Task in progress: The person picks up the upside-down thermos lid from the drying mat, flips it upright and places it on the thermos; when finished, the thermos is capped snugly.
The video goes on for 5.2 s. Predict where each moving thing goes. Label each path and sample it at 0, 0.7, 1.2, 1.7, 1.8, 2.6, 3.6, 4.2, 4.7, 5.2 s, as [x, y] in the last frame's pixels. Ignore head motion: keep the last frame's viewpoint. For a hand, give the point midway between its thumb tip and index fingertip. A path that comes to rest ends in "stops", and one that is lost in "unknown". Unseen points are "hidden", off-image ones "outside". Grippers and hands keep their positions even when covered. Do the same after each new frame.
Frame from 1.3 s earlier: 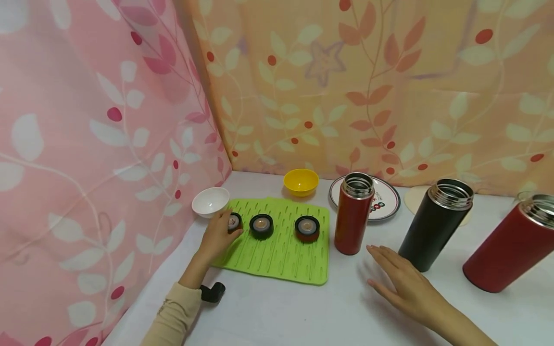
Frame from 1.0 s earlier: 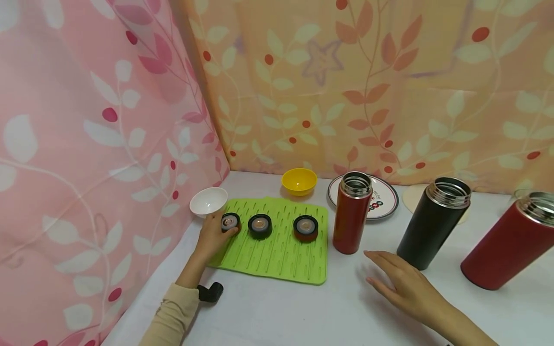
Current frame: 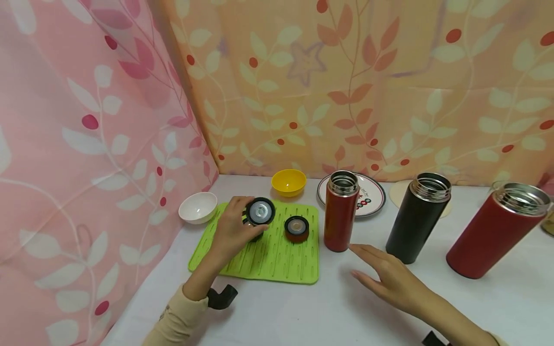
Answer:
red thermos lid with steel top: [261, 212] [317, 227] [331, 229] [333, 227] [333, 229] [336, 225] [339, 171] [344, 175] [345, 178] [344, 180]
left hand: [260, 214] [318, 230] [329, 231] [323, 217] [325, 220] [329, 224] [332, 169] [338, 173] stops
right hand: [348, 261] [337, 230] [343, 224] [341, 233] [343, 235] [346, 227] [349, 201] stops

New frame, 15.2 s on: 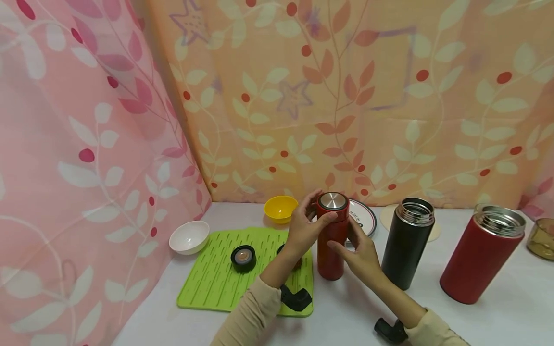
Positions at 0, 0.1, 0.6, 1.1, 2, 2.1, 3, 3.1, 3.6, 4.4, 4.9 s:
left hand: [329, 201] [327, 201] [333, 201] [328, 201] [328, 200] [330, 202] [330, 201] [331, 202] [333, 203] [302, 211] [249, 240]

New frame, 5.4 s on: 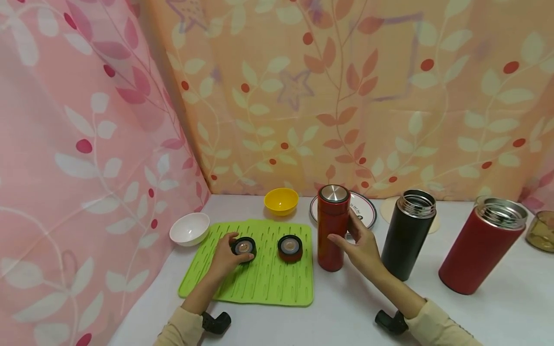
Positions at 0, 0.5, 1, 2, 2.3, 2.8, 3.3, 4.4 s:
black thermos lid: [244, 250] [252, 235] [304, 223] [335, 235] [338, 230] [339, 232] [336, 229] [414, 204]
left hand: [243, 245] [252, 235] [305, 224] [322, 222] [326, 230] [330, 228] [332, 229] [411, 201]
right hand: [339, 220] [346, 220] [354, 226] [348, 231] [353, 227] [351, 238] [369, 225] [414, 227]

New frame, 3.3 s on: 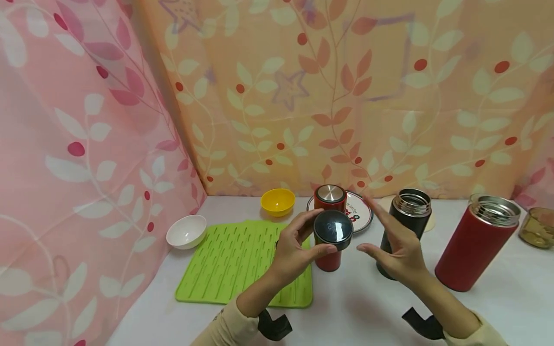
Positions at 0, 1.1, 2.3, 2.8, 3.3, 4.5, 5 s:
black thermos lid: [333, 230] [412, 204] [414, 193] stops
left hand: [329, 229] [407, 200] [416, 189] [415, 193] [409, 191] [406, 192] [412, 193]
right hand: [366, 224] [410, 226] stops

